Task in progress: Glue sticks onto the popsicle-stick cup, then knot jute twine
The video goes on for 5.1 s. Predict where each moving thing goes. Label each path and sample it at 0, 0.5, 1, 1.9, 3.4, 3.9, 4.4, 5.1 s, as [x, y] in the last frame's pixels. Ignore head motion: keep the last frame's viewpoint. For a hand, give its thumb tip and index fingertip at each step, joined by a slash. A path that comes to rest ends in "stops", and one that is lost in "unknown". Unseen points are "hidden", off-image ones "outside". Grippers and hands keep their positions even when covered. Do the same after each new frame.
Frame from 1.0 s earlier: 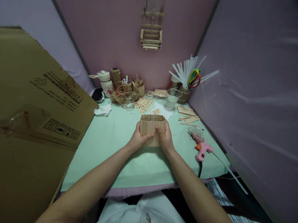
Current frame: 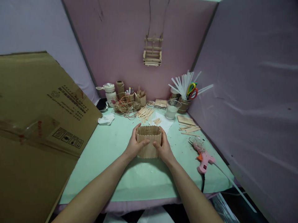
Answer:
popsicle-stick cup: [149, 141] [148, 141] [148, 140] [148, 140] [165, 123] stops
large ball of jute twine: [124, 107] [124, 107] [124, 107] [124, 107] [124, 107] [124, 106] [124, 104] [117, 119]
red string: [120, 106] [120, 106] [120, 106] [120, 106] [120, 106] [120, 104] [119, 102] [116, 120]
left hand: [150, 140]/[140, 124] [149, 139]/[140, 123] [149, 139]/[139, 123] [149, 139]/[139, 124] [127, 122]/[124, 120] [125, 111]/[117, 102] [122, 107]/[118, 100] [120, 123]/[115, 111]
right hand: [153, 141]/[160, 126] [152, 142]/[157, 126] [147, 147]/[157, 126] [147, 146]/[157, 126] [133, 137]/[131, 131] [132, 141]/[127, 137] [133, 141]/[127, 138] [136, 135]/[133, 134]

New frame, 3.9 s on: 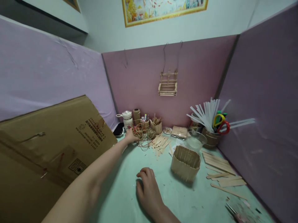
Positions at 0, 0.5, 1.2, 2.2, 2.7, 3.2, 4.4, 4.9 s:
large ball of jute twine: [139, 133] [140, 131] [129, 151] [133, 152] [132, 152] [128, 152] stops
red string: [135, 131] [135, 129] [127, 152] [134, 162] hidden hidden [148, 160] [152, 113]
left hand: [139, 139]/[133, 128] [137, 134]/[134, 127] [132, 155]/[128, 142] [133, 158]/[129, 143] [132, 158]/[129, 143] [136, 172]/[129, 145] [143, 159]/[146, 165] [153, 172]/[155, 172]
right hand: [142, 183]/[136, 177] [142, 184]/[136, 179] [146, 177]/[143, 174] [135, 159]/[140, 163] unknown

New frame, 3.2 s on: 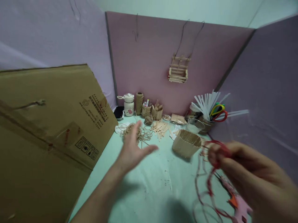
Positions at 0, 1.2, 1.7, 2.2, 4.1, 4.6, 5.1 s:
large ball of jute twine: [134, 133] [134, 133] [134, 133] [134, 133] [116, 125] [121, 128] [132, 133]
red string: hidden [160, 139] [162, 96] hidden [148, 100] stops
left hand: [154, 148]/[142, 125] [154, 138]/[156, 144] [161, 150]/[162, 151] [163, 155]/[165, 152] [119, 123]/[110, 122] [113, 125]/[121, 123] [130, 127]/[135, 127]

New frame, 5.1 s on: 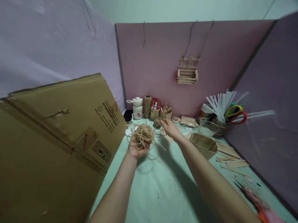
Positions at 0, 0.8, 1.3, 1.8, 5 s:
large ball of jute twine: [143, 136] [156, 139] [178, 175] [178, 169] [195, 170]
thin loose strand of twine: hidden [147, 129] [147, 129] hidden [148, 93]
left hand: [140, 130]/[146, 130] [153, 133]/[150, 132] [157, 166]/[157, 171] unknown

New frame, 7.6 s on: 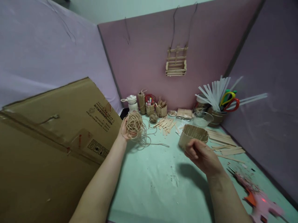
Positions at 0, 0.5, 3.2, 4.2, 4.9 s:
large ball of jute twine: [134, 124] [135, 112] hidden [106, 36] [156, 83]
left hand: [128, 116]/[136, 117] [127, 103]/[138, 104] unknown
right hand: [194, 140]/[188, 146] [149, 153]/[148, 142] [153, 148]/[159, 140] [143, 146]/[145, 137] unknown

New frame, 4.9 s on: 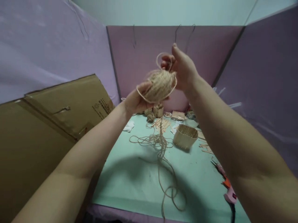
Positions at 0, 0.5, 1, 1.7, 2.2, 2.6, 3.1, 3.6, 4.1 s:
large ball of jute twine: [160, 85] [71, 10] [150, 105] [111, 25] [131, 66] [143, 89] [133, 65] [143, 90] [151, 109]
left hand: [151, 74]/[163, 82] outside [151, 100]/[156, 103] [94, 4]/[115, 5] unknown

